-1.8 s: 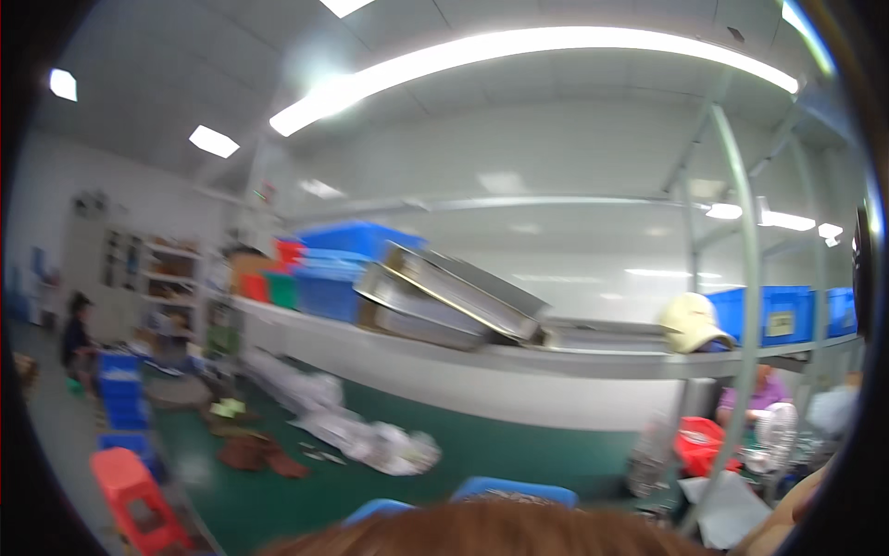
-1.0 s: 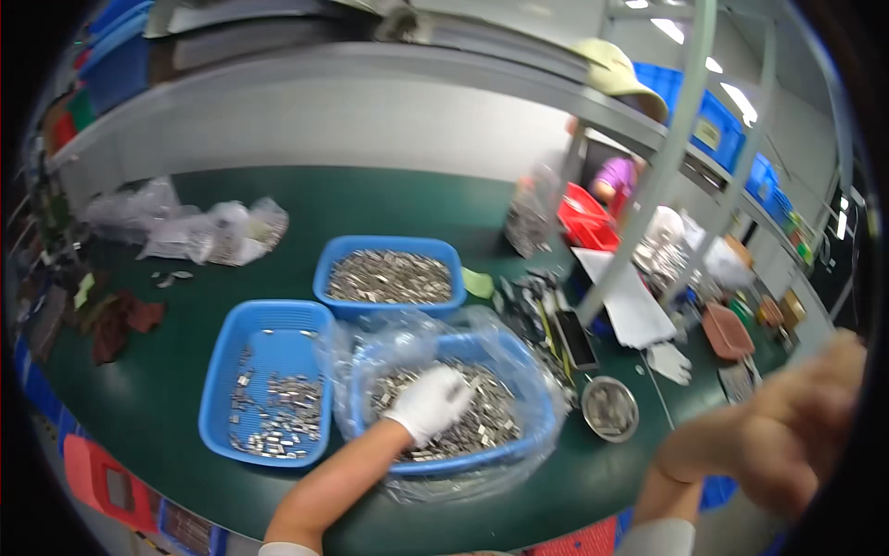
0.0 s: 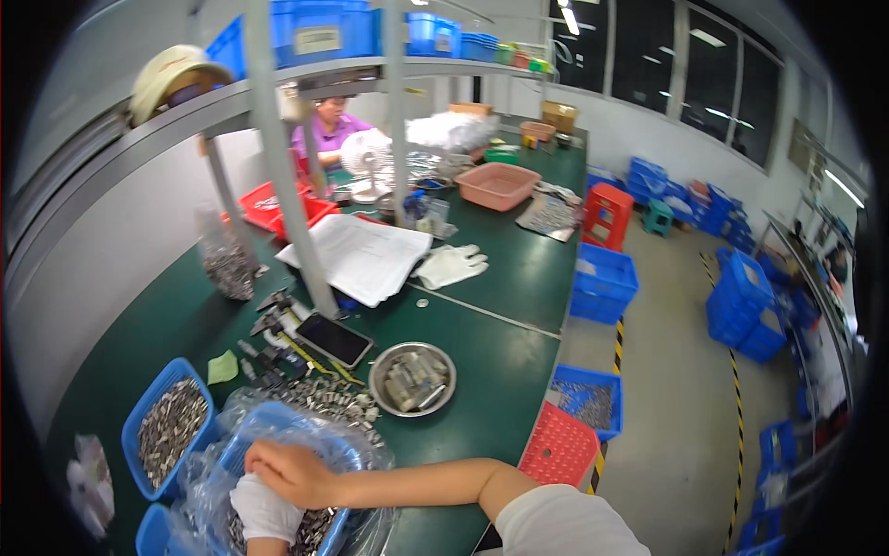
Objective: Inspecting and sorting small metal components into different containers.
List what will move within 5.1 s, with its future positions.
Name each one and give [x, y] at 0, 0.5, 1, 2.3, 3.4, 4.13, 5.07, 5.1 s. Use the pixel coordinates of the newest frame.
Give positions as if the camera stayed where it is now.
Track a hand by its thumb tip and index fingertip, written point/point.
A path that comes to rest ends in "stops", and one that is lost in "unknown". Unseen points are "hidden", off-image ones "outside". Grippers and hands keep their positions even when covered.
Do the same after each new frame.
left hand: [288, 485]/[262, 462] [293, 487]/[289, 477] [266, 503]/[265, 499] [231, 503]/[229, 494] [229, 507]/[242, 501] [237, 505]/[240, 494] [261, 500]/[271, 490] [258, 500]/[270, 488]
right hand: [258, 469]/[253, 465] [250, 474]/[255, 474] [229, 482]/[229, 473] [235, 481]/[240, 476] [229, 505]/[228, 496] [242, 500]/[243, 493] [273, 483]/[270, 484] [272, 482]/[270, 483]

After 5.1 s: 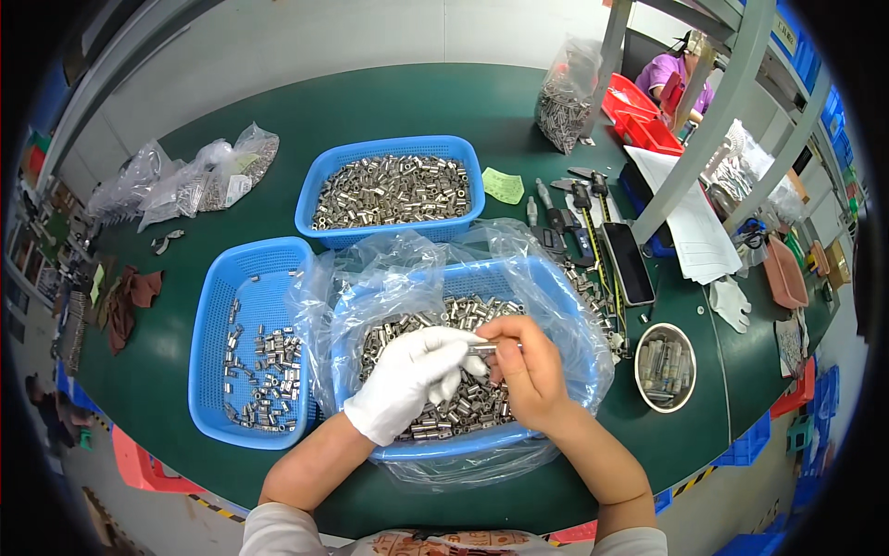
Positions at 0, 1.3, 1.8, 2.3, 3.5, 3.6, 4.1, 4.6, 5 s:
steel pin gauge: [496, 349] [502, 322] [498, 328] [475, 352] [495, 338] [491, 338] [475, 363] [475, 362] [483, 343]
left hand: [461, 348]/[477, 343] [252, 335]/[267, 323] [430, 403]/[428, 383] [452, 366]/[455, 353] [465, 386]/[467, 370] [469, 391]/[469, 378] [449, 369]/[459, 358] [450, 366]/[460, 358] [460, 391]/[463, 375]
right hand: [497, 344]/[485, 340] [534, 319]/[508, 310] [526, 327]/[502, 319] [501, 350]/[488, 347] [523, 338]/[515, 332] [520, 337]/[512, 333] [499, 356]/[491, 356] [478, 366]/[474, 360] [512, 343]/[504, 339]

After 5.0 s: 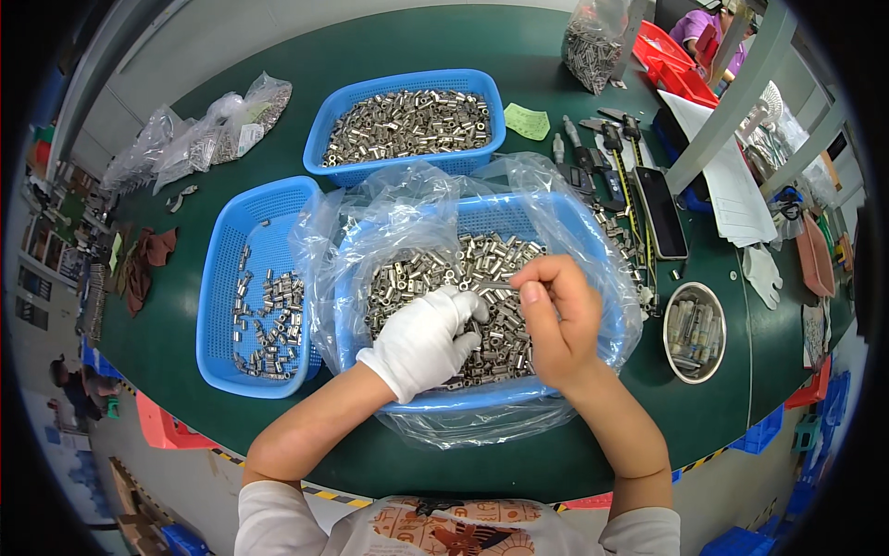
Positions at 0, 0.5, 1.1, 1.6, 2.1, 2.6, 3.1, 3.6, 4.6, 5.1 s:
steel pin gauge: [497, 285] [491, 291] [477, 302] [471, 304] [490, 287] [501, 273] [491, 290] [487, 302] [498, 279] [499, 293]
handful of small metal sleeves: hidden hidden hidden hidden [426, 327] [434, 310] [441, 294] [436, 304] hidden hidden
left hand: [474, 338]/[478, 321] [456, 338]/[449, 329] [443, 287]/[454, 299] [444, 290]/[452, 302] [447, 280]/[462, 296] [473, 321]/[475, 306] [477, 309]/[472, 294] [476, 316]/[470, 305] [489, 343]/[483, 330] [466, 292]/[477, 293]
right hand: [530, 286]/[521, 281] [517, 290]/[511, 285] [502, 301]/[493, 297] [484, 313]/[483, 301] [512, 285]/[513, 273] [528, 268]/[524, 262] [512, 283]/[513, 272] [491, 305]/[494, 286] [522, 275]/[520, 263] [522, 280]/[517, 269]

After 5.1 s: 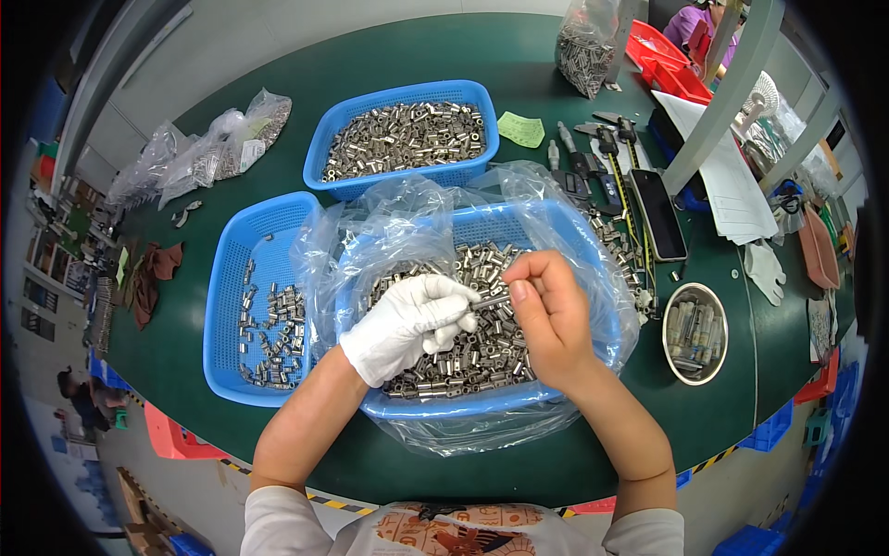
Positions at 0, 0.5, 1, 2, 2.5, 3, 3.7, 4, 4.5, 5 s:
steel pin gauge: [493, 300] [485, 300] [491, 299] [509, 277] [493, 288] [494, 290] [499, 285] [507, 283] [497, 284] [492, 292]
left hand: [461, 301]/[473, 300] [456, 295]/[468, 297] [454, 295]/[466, 296] [456, 300]/[456, 297] [495, 358]/[490, 345] [453, 279]/[460, 292] [455, 280]/[457, 294] [483, 323]/[484, 332] [481, 356]/[478, 345] [453, 283]/[458, 288]
right hand: [516, 286]/[511, 276] [502, 295]/[500, 282] [496, 299]/[498, 281] [534, 268]/[529, 258] [517, 282]/[512, 271] [510, 290]/[507, 277] [518, 286]/[516, 276] [530, 279]/[527, 269] [520, 282]/[518, 271] [503, 298]/[508, 282]

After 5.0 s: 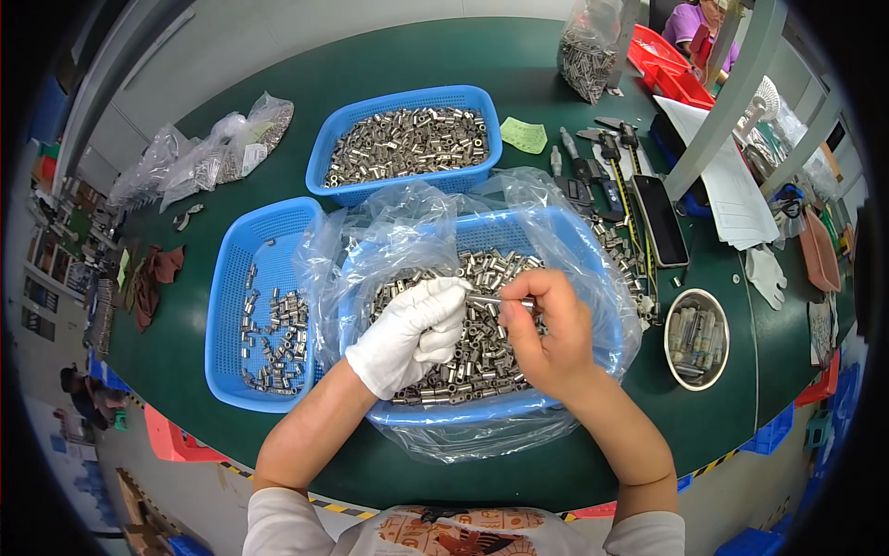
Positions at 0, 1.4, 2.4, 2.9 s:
steel pin gauge: [496, 300] [519, 293] [505, 311] [474, 321]
left hand: [456, 291]/[461, 296] [432, 275]/[445, 290] [463, 310]/[467, 306] [478, 328]/[477, 316]
right hand: [507, 306]/[512, 290] [540, 286]/[535, 274] [524, 306]/[523, 291] [485, 326]/[485, 306]

